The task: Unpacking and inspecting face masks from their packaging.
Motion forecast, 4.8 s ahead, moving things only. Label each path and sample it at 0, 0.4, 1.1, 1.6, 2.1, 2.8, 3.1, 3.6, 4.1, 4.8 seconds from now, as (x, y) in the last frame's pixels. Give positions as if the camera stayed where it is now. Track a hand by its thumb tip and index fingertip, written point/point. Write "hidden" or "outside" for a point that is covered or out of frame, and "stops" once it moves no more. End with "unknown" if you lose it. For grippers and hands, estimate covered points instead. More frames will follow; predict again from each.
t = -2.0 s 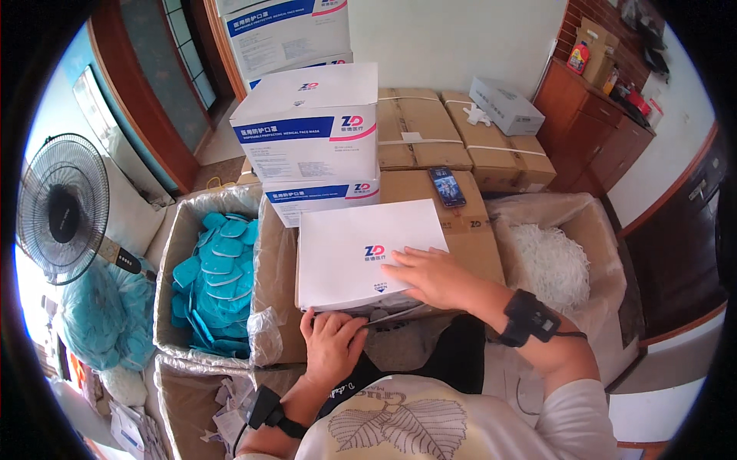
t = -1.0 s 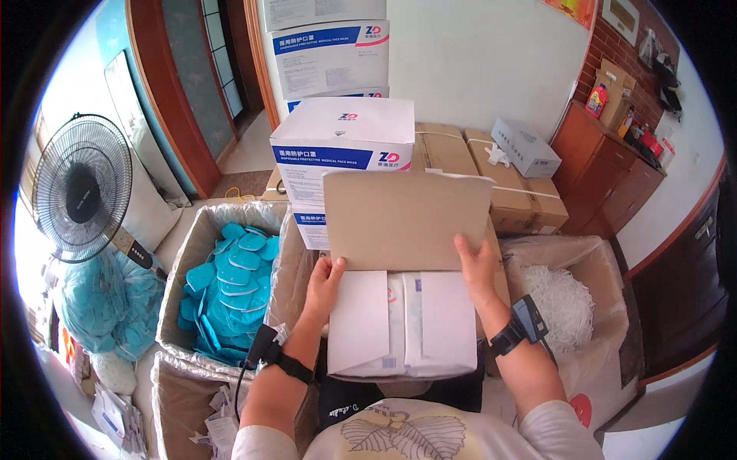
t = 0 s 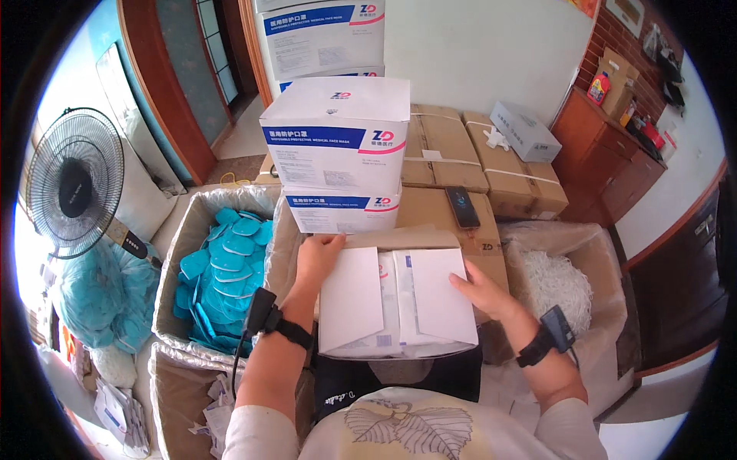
white and blue face mask box: (397, 297) (373, 272) (371, 274) (374, 273) (372, 264) stops
white mask packets: hidden hidden (407, 269) (407, 269) (407, 269) (400, 261) (404, 263) (417, 238) (394, 338) (359, 407)
left hand: (341, 237)/(334, 242) (311, 235)/(298, 219) (260, 291)/(252, 282) (312, 281)/(301, 260) (317, 278)/(309, 260) (372, 325)/(369, 317) (372, 325)/(369, 313) (379, 264)/(384, 259) (373, 300)/(368, 263) (368, 375)/(365, 363)
right hand: (450, 271)/(448, 252) (414, 283)/(425, 242) (460, 270)/(466, 244) (450, 275)/(447, 260) (427, 290)/(429, 246) (411, 302)/(396, 254) (422, 282)/(399, 257) (442, 257)/(430, 229) (422, 362)/(419, 303) (399, 381)/(399, 373)

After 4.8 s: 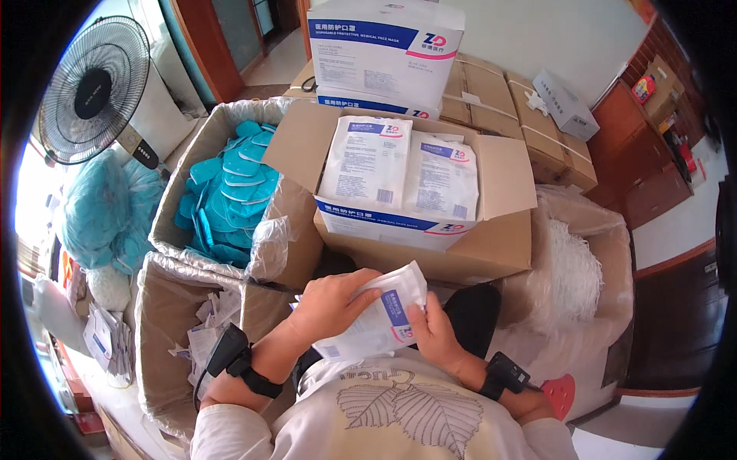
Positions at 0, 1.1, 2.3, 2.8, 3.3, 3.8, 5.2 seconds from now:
white mask packets: (368, 314) (362, 350) (347, 332) (346, 326) (338, 339) (341, 342) hidden
teal face masks: hidden hidden (355, 319) (359, 311) (363, 327) (380, 324) (391, 271)
left hand: (378, 292)/(376, 280) (363, 303)/(360, 309) (328, 306)/(333, 305) (332, 302)/(337, 302) (334, 300)/(336, 300) (347, 300)/(348, 301) (322, 306)/(334, 283)
right hand: (410, 310)/(409, 303) (383, 340)/(391, 333) (368, 326)/(368, 305) (368, 328)/(368, 299) (361, 323)/(362, 313) (382, 303)/(382, 304) (442, 247)/(416, 243)

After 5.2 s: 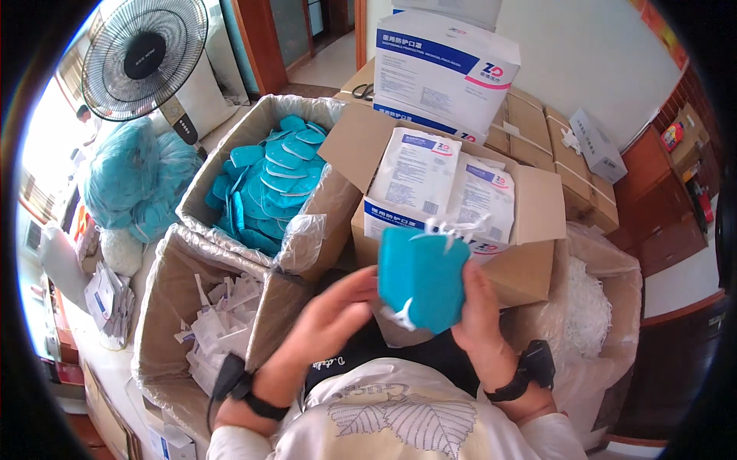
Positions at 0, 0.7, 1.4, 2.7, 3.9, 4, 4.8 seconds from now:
teal face masks: (421, 279) (395, 314) (382, 330) (309, 238) (300, 249) (299, 248) (295, 231)
white elastic mask straps: (451, 230) (457, 310) (419, 316) (367, 291) (358, 314) (358, 313) (344, 295)
left hand: (354, 303)/(365, 284) (341, 299)/(356, 297) (376, 319)/(383, 312) (314, 239)/(344, 225) (309, 245)/(339, 236) (309, 245)/(339, 236) (308, 234)/(341, 229)
right hand: (472, 262)/(448, 256) (450, 322)/(437, 307) (411, 342)/(413, 333) (398, 311)/(386, 322) (382, 338)/(377, 342) (382, 336)/(378, 342) (380, 317)/(371, 322)

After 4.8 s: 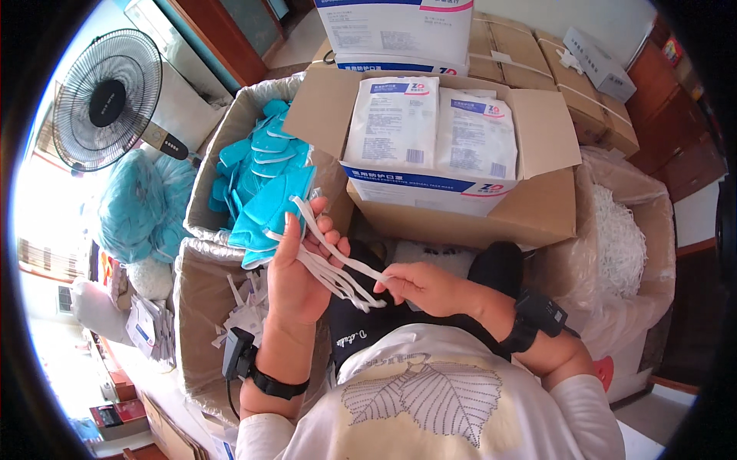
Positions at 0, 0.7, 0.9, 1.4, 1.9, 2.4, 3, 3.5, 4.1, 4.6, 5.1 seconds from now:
teal face masks: (272, 215) (282, 204) (280, 201) (272, 206) (314, 242) (390, 302) (392, 318) (408, 345) (409, 349) stops
white elastic mask straps: (341, 269) (342, 258) (346, 260) (345, 276) (372, 306) hidden hidden (453, 369) (472, 369) (480, 370) (486, 369)
left hand: (286, 214)/(320, 200) (298, 208)/(338, 198) (292, 207)/(332, 193) (284, 208)/(324, 195) (349, 266)/(364, 266) (416, 338)/(418, 325) (418, 351)/(420, 342) (432, 358)/(433, 346) (420, 354)/(420, 347) stops
right hand: (387, 286)/(381, 291) (392, 282)/(394, 285) (387, 278)/(379, 277) (376, 306)/(363, 318) (399, 303)/(405, 306) (420, 338)/(423, 335) (415, 347)/(419, 354) (475, 372)/(486, 369) (497, 368)/(504, 372) (507, 367)/(517, 374) (518, 366)/(531, 374)

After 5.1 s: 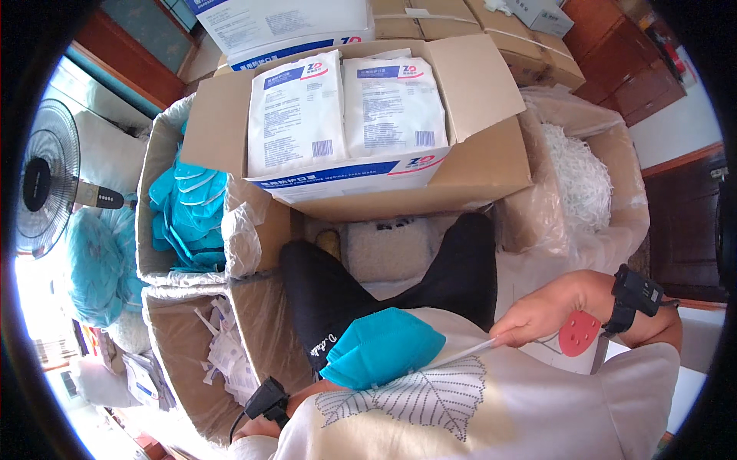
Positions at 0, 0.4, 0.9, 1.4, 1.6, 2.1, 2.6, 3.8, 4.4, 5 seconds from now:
teal face masks: (382, 348) (380, 349) (340, 311) (358, 328) (376, 344) (312, 290) (317, 315) (363, 322) (321, 321) (325, 352)
white elastic mask straps: (463, 353) (463, 354) (384, 329) (413, 348) (444, 352) (349, 305) (371, 327) (375, 266) (308, 281) (344, 270)
left hand: (391, 346)/(393, 340) (390, 340)/(392, 335) (380, 332)/(389, 330) (395, 356)/(395, 338) (409, 367)/(408, 350) (344, 305)/(362, 316) (351, 317)/(397, 329) (341, 276)/(349, 287) (313, 284)/(324, 289) (321, 272)/(336, 236)
right hand: (497, 346)/(514, 348) (496, 343)/(512, 350) (396, 320)/(402, 336) (438, 338)/(459, 339) (481, 337)/(502, 342) (412, 268)/(409, 252) (371, 317)/(347, 294) (373, 265)/(360, 278) (488, 239)/(491, 264) (334, 299)/(330, 278)

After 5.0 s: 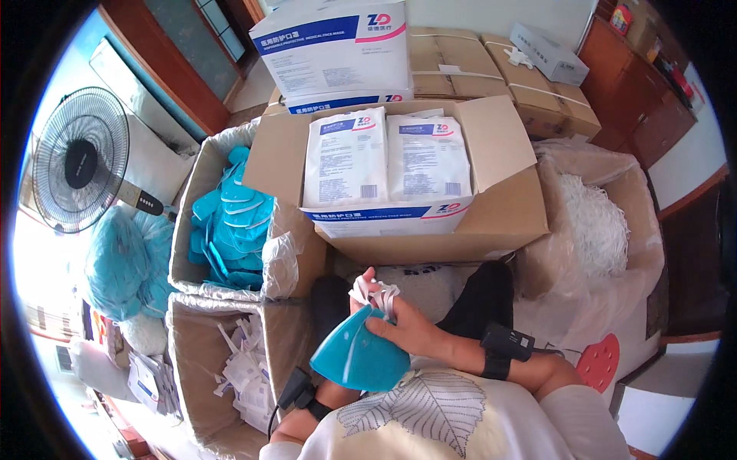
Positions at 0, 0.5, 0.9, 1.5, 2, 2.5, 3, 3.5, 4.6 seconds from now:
teal face masks: (359, 352) (403, 341) (397, 350) (387, 391) (233, 256) (227, 233) stops
white elastic mask straps: (377, 297) (413, 291) (390, 297) (386, 341) (484, 318) (607, 261) hidden hidden hidden
left hand: (356, 297)/(372, 269) (398, 340)/(377, 328) (388, 337)/(383, 329) (376, 370)/(380, 362) (213, 260)/(222, 257) (226, 220)/(225, 212) (379, 191)/(384, 169) (410, 216)/(402, 187) (404, 214)/(396, 184)
right hand: (367, 318)/(364, 303) (384, 323)/(395, 311) (394, 299)/(382, 307) (383, 373)/(403, 364) (479, 334)/(493, 336) (608, 240)/(611, 248) (463, 101)/(469, 83) (427, 156)/(457, 154) (424, 140)/(429, 123)

